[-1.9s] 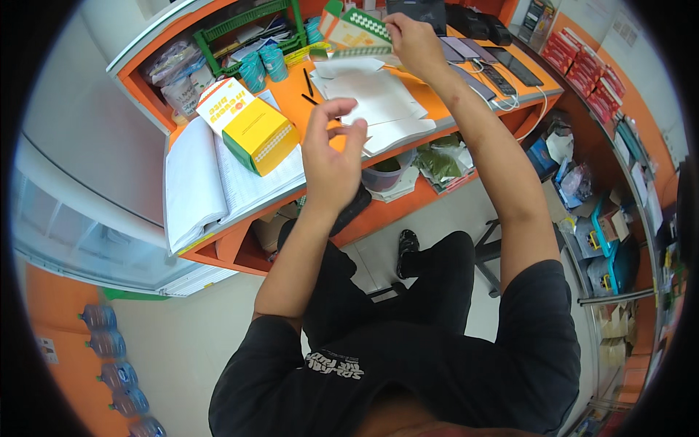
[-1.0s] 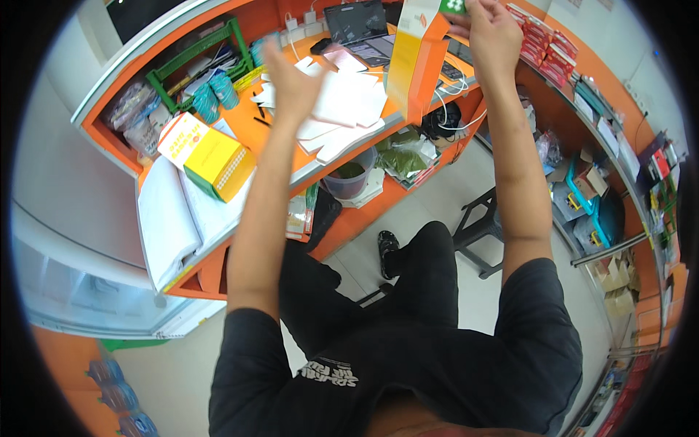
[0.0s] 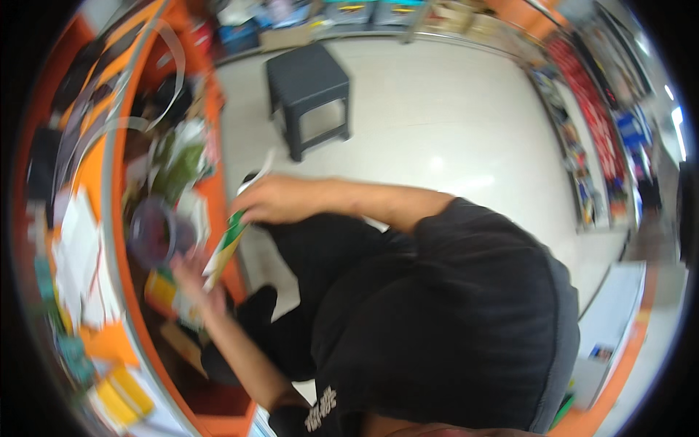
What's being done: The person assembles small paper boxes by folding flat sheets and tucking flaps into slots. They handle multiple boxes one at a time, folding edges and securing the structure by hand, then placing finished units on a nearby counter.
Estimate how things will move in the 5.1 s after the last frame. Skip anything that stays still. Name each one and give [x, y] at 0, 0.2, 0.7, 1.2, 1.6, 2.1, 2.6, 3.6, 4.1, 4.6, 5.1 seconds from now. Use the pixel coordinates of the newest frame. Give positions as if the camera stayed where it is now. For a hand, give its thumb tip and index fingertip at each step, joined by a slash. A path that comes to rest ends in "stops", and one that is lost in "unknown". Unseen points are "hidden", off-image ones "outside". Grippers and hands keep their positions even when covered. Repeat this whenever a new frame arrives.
yellow, green and orange printed paper box: [229, 238] [229, 231] [289, 185] [243, 219] [243, 241] [230, 273] [188, 255] [184, 272] [194, 278] [190, 290] [185, 303]
left hand: [182, 254]/[196, 239] [191, 269]/[183, 253] [194, 235]/[193, 227] [194, 274]/[196, 265] [198, 287]/[199, 276] [204, 304]/[197, 294] [176, 272]/[177, 262] [193, 269]/[187, 264] [198, 271]/[189, 263] [204, 282]/[196, 275] [200, 297]/[189, 294]
right hand: [252, 220]/[243, 215] [235, 236]/[224, 230] [218, 236]/[218, 227] [206, 268]/[202, 261] [212, 282]/[208, 273] [203, 286]/[193, 267] [215, 286]/[203, 265] [200, 270]/[199, 266] [193, 260]/[190, 255] [199, 276]/[196, 271] [210, 298]/[193, 295]

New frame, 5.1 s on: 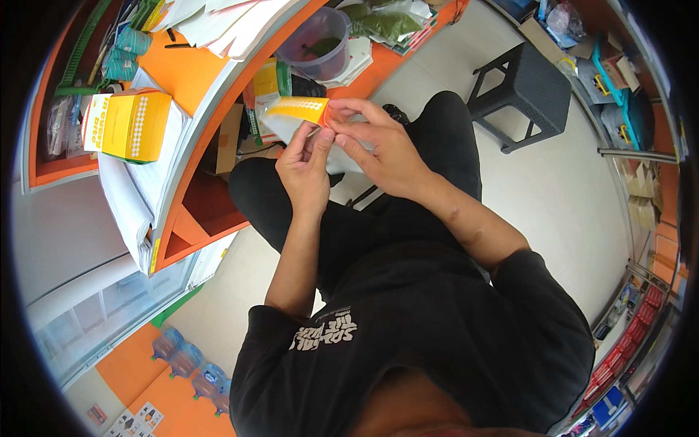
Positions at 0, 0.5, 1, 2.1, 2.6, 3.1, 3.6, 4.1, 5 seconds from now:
yellow, green and orange printed paper box: [309, 120] [316, 105] [331, 113] [326, 146] [308, 143] [306, 131] [290, 147] [286, 155] [336, 132]
left hand: [329, 131]/[318, 117] [312, 115]/[309, 104] [363, 133]/[356, 119] [305, 124]/[318, 119] [329, 137]/[336, 122] [319, 116]/[318, 112] [329, 132]/[320, 117] [328, 135]/[317, 122] [368, 161]/[366, 152]
right hand: [344, 143]/[330, 123] [339, 135]/[356, 124] [363, 101]/[360, 101] [389, 117]/[372, 76] [355, 131]/[350, 106] [359, 125]/[364, 112] [348, 117]/[349, 111] [348, 134]/[339, 120] [356, 135]/[355, 119]

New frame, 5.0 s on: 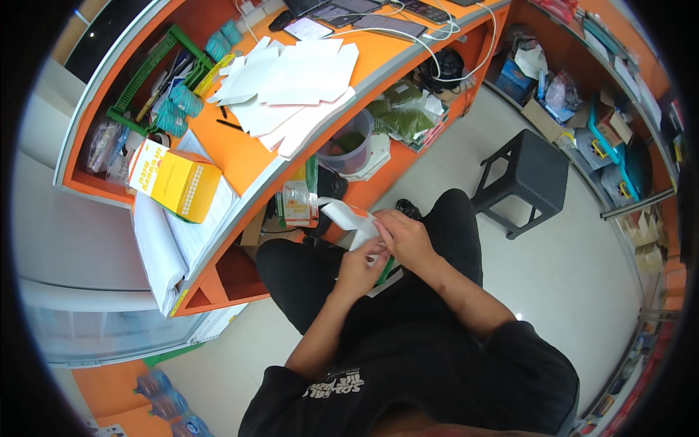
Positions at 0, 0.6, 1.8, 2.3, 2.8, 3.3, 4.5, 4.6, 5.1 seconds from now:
yellow, green and orange printed paper box: [358, 227] [349, 237] [337, 238] [321, 234] [330, 236] [358, 241] [372, 212] [371, 215] [382, 217]
left hand: [383, 253]/[382, 246] [361, 231]/[358, 225] [356, 236]/[352, 226] [355, 234]/[349, 221] [362, 234]/[358, 223] [388, 260]/[385, 241] [335, 74]/[326, 67] [294, 34]/[286, 33] [281, 36]/[274, 30]
right hand: [375, 231]/[374, 217] [371, 230]/[370, 221] [364, 233]/[360, 225] [357, 236]/[353, 227] [365, 232]/[361, 224] [377, 215]/[377, 209] [371, 223]/[371, 220] [371, 223]/[372, 220] [378, 223]/[379, 218]

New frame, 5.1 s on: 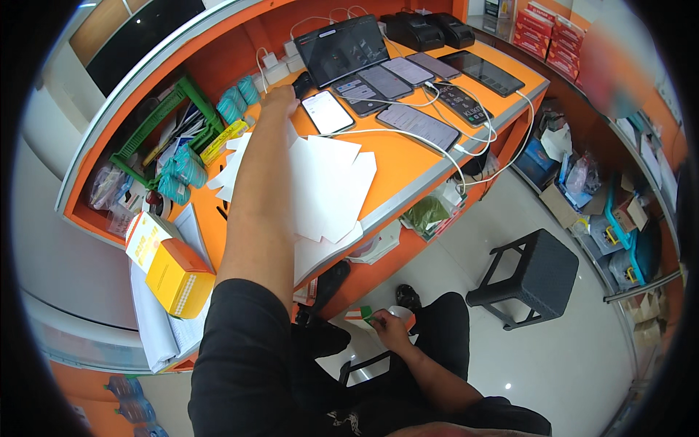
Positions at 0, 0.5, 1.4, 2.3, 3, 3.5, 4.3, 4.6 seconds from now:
yellow, green and orange printed paper box: [377, 317] [378, 316] [374, 325] [367, 329] [370, 352] [366, 375] [355, 325] [370, 354]
left hand: [298, 104]/[292, 94] [257, 67]/[247, 69] [225, 292]/[220, 290] [343, 345]/[341, 342] [336, 361]/[336, 360] [319, 373]/[325, 360] [381, 374]/[382, 363] [313, 340]/[316, 330]
right hand: [372, 322]/[373, 317] [374, 322]/[374, 315] [378, 320]/[380, 313] [359, 353]/[358, 350] [343, 369]/[345, 364] [382, 335]/[381, 330] [395, 334]/[390, 325] [409, 335]/[402, 331]

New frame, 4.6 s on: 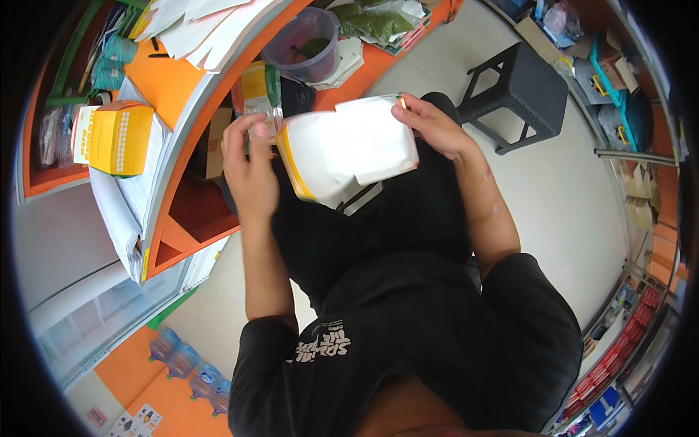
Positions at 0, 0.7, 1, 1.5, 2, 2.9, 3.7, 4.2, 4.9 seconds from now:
yellow, green and orange printed paper box: [349, 147] [353, 181] [363, 185] [357, 195] [357, 189] [296, 199] [116, 127] [132, 133] [131, 132]
printed paper box blank with white inside: [213, 9] [213, 9] [213, 9] [213, 9] [213, 9] [213, 9] [213, 9] [213, 9] outside
left hand: [267, 127]/[271, 118] [329, 149]/[322, 162] [317, 148]/[331, 144] [302, 141]/[324, 143] [300, 130]/[326, 135] [215, 160]/[259, 151] [84, 123]/[84, 122] [114, 117]/[112, 107] [105, 123]/[102, 123]
right hand: [390, 110]/[382, 113] [380, 106]/[354, 124] [362, 109]/[356, 131] [347, 117]/[353, 139] [351, 114]/[359, 141] [361, 238]/[307, 175] [110, 167]/[94, 118] [117, 168]/[102, 125] outside

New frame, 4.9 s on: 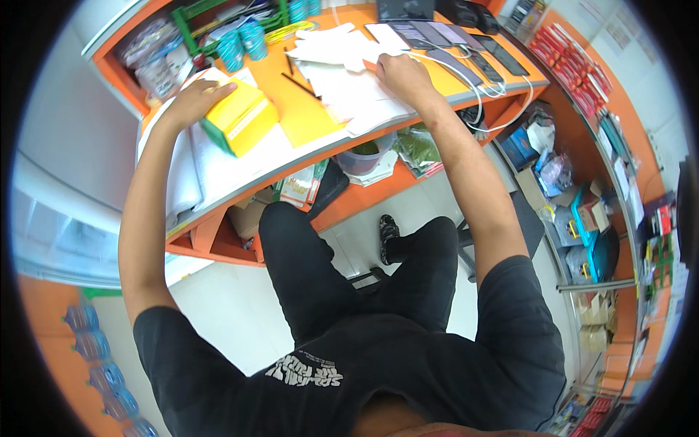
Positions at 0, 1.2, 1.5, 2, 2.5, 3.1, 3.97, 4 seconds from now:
printed paper box blank with white inside: [371, 79] [549, 291] [551, 302] [542, 266] [543, 244] [544, 245] [526, 227] [528, 226]
left hand: [228, 88]/[212, 83] [544, 239]/[543, 230] [540, 237]/[529, 236] [528, 234]/[528, 236] [521, 236]/[521, 228] [520, 238]/[519, 230] [502, 238]/[504, 226] [505, 238]/[507, 227]
right hand: [380, 65]/[388, 67] [562, 294]/[564, 288] [546, 293]/[552, 288] [529, 272]/[534, 271] [541, 260]/[543, 257] [537, 259]/[537, 257] [521, 257]/[521, 247] [520, 257]/[521, 246]

